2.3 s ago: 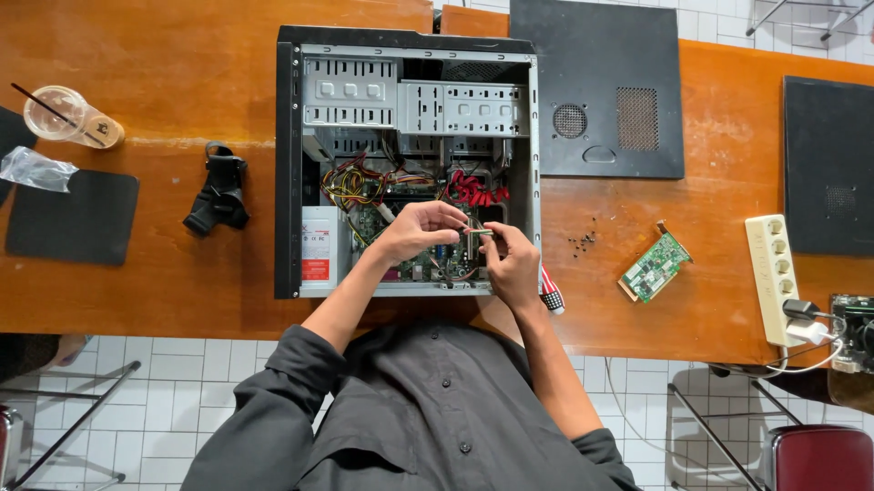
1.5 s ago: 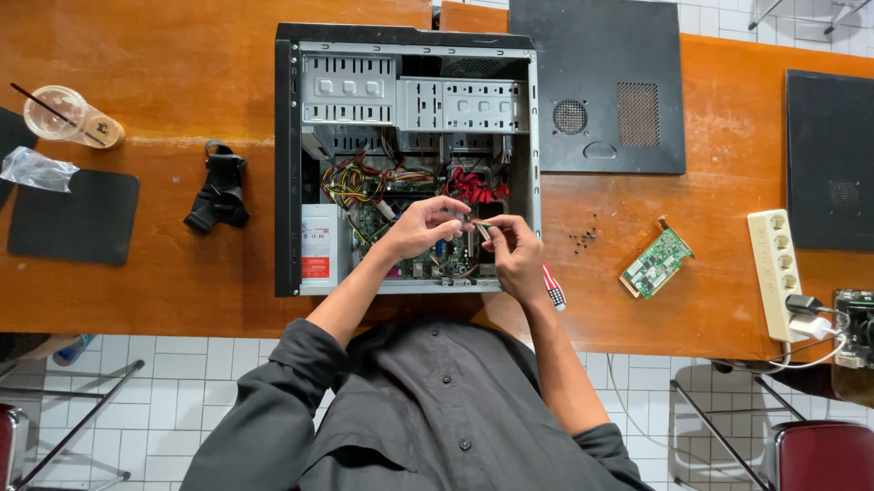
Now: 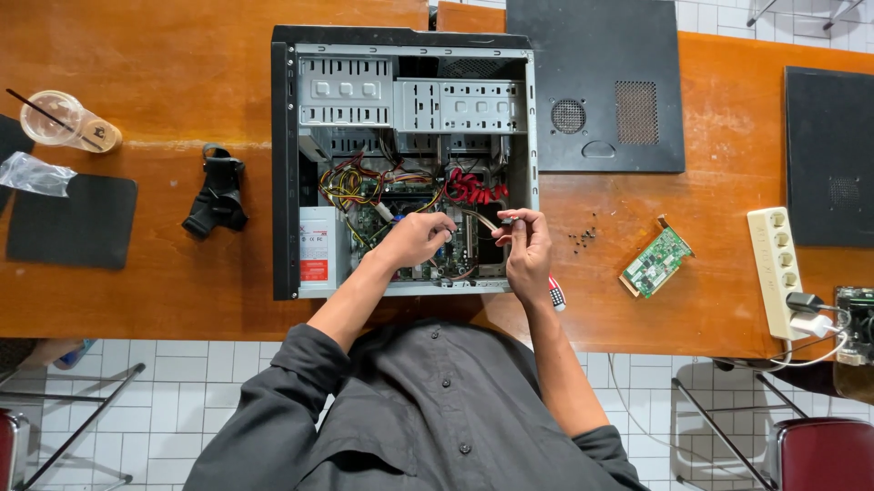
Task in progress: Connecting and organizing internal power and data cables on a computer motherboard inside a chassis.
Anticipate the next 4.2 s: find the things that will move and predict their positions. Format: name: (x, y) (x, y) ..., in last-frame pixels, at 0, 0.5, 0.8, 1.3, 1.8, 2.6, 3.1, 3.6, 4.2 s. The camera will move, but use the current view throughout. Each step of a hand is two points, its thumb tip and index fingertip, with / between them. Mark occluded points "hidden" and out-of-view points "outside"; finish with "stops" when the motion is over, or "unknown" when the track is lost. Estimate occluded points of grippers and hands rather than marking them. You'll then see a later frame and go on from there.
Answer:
thin multicolored front-panel wire bundle: (488, 222) (486, 223) (485, 223) (484, 223) (485, 224) (463, 232) stops
left hand: (445, 234)/(452, 229) (445, 232)/(451, 228) (446, 231)/(453, 228) (448, 230)/(454, 227) (447, 231)/(453, 228) (461, 236)/(458, 239) (463, 238)/(463, 234) (457, 238)/(457, 237) (456, 236)/(456, 231)
right hand: (522, 218)/(510, 216) (521, 217)/(508, 216) (518, 218)/(506, 216) (517, 217)/(504, 216) (517, 218)/(504, 216) (468, 239)/(460, 230) (474, 231)/(473, 235) stops

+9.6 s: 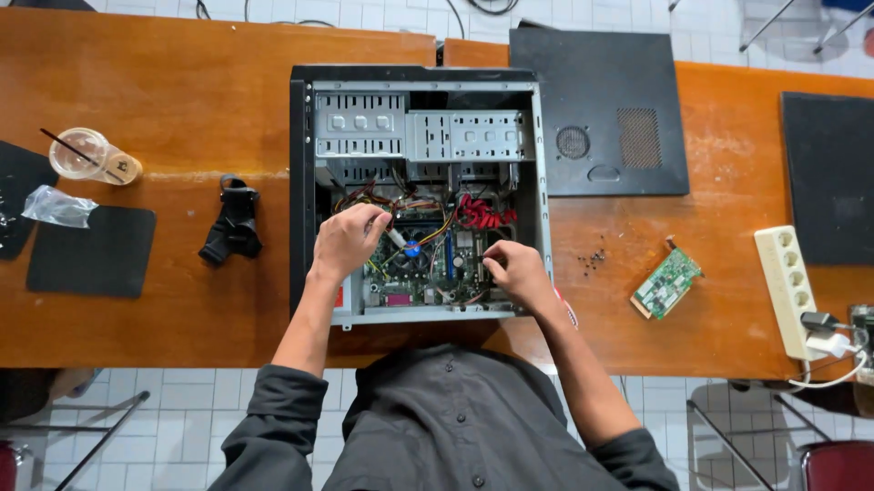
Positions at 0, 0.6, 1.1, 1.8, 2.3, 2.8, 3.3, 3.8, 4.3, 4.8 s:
thin multicolored front-panel wire bundle: (482, 261) (491, 280) (492, 280) (491, 281) (490, 281) (488, 281) (489, 279) (489, 280) (483, 280) (475, 274)
right hand: (486, 261)/(485, 255) (503, 269)/(506, 272) (502, 268)/(507, 273) (497, 275)/(505, 273) (496, 276)/(505, 273) (497, 273)/(504, 271) (499, 270)/(503, 271) (497, 271)/(505, 275) (494, 272)/(496, 269) (480, 270)/(484, 269)

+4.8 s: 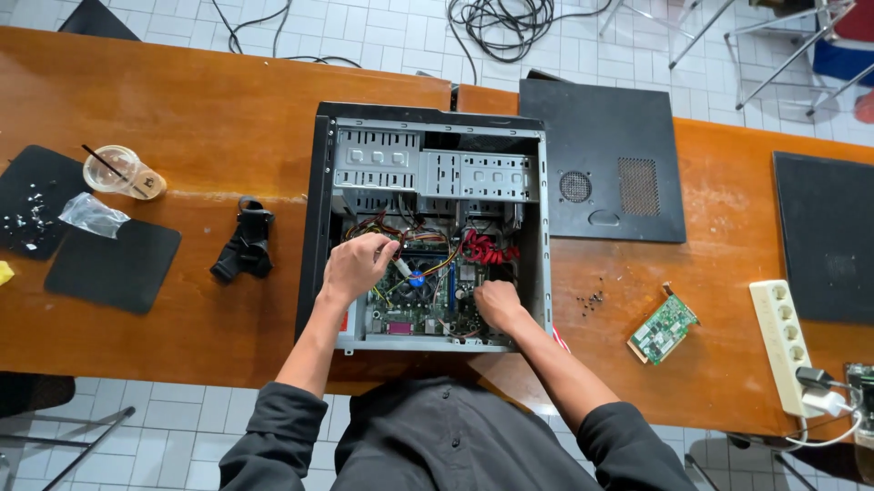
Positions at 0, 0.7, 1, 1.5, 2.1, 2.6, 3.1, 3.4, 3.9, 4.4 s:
thin multicolored front-panel wire bundle: (477, 307) (477, 304) (476, 304) (476, 302) (481, 313) (502, 295) (508, 291) (492, 294) (495, 296) (491, 282)
left hand: (397, 245)/(391, 250) (398, 243)/(391, 249) (398, 241)/(391, 250) (397, 243)/(391, 249) (401, 246)/(392, 250) (485, 292)/(485, 284) (499, 285)/(515, 280) (486, 292)/(489, 284) (461, 306)/(452, 297) (458, 293)/(451, 297)
right hand: (482, 304)/(486, 303) (487, 302)/(491, 305) (487, 301)/(491, 305) (483, 301)/(490, 306) (481, 318)/(491, 316) (509, 359)/(513, 343) (513, 359)/(515, 346) (511, 358)/(513, 346) (496, 303)/(496, 289) (492, 292)/(498, 262)

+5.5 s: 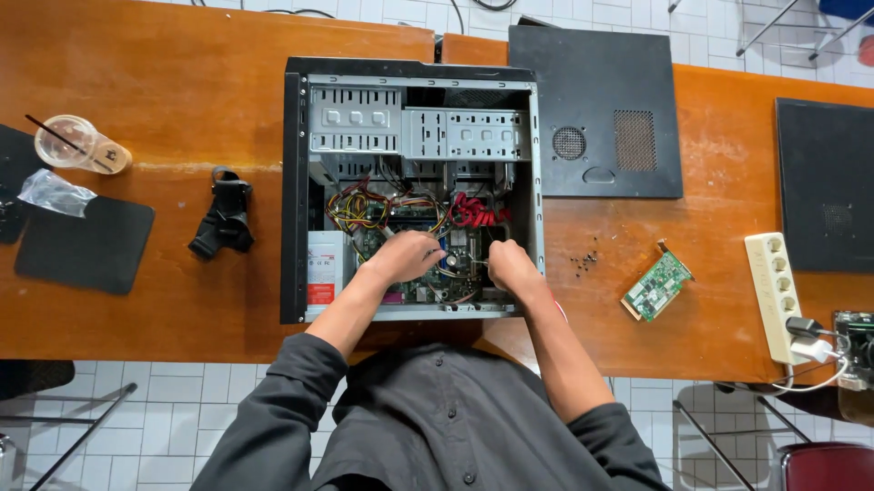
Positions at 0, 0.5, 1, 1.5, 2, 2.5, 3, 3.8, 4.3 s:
thin multicolored front-panel wire bundle: (482, 259) (502, 246) (492, 256) (487, 253) (491, 247) (483, 248) (482, 245) stops
left hand: (444, 249)/(438, 256) (441, 251)/(443, 252) (487, 260)/(493, 259) (485, 260)/(477, 264) (486, 257)/(498, 239) (480, 249)/(484, 248) (480, 263)/(487, 259) (487, 298)/(482, 295) (479, 296)/(469, 291)
right hand: (498, 265)/(502, 271) (503, 275)/(501, 280) (500, 257)/(495, 255) (488, 257)/(492, 248) (491, 253)/(493, 253) (488, 252)/(487, 251) (487, 259)/(494, 249) (482, 226)/(484, 219) (485, 222)/(485, 220)

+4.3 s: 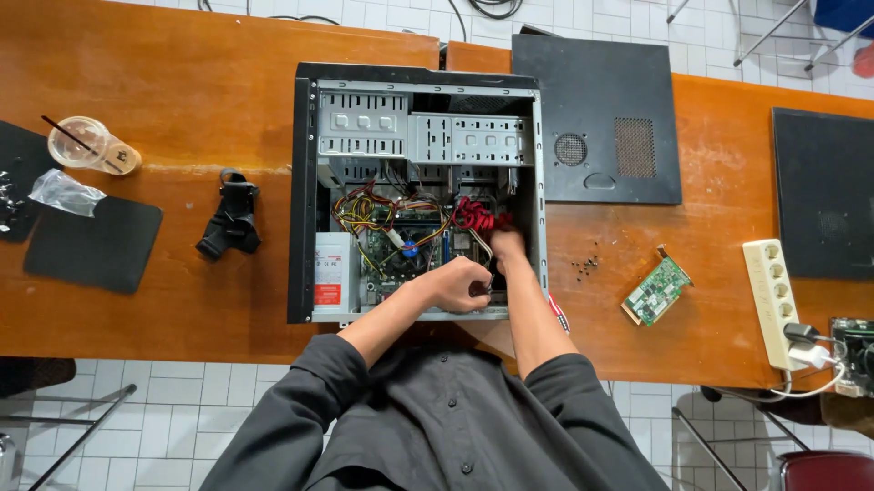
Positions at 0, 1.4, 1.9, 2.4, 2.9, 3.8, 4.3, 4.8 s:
thin multicolored front-panel wire bundle: (483, 248) (473, 242) (471, 240) (476, 241) (467, 240) (478, 255) (481, 251) (478, 243)
left hand: (487, 300)/(477, 295) (489, 282)/(476, 277) (488, 278)/(474, 277) (488, 276)/(474, 276) (486, 276)/(471, 272) (487, 267)/(475, 268) (487, 265)/(476, 263) (485, 261)/(472, 258)
right hand: (491, 229)/(491, 226) (496, 221)/(506, 222) (493, 217)/(499, 223) (496, 211)/(502, 218) (497, 220)/(504, 224) (501, 227)/(507, 233) (499, 233)/(499, 237) (503, 243)/(507, 214)

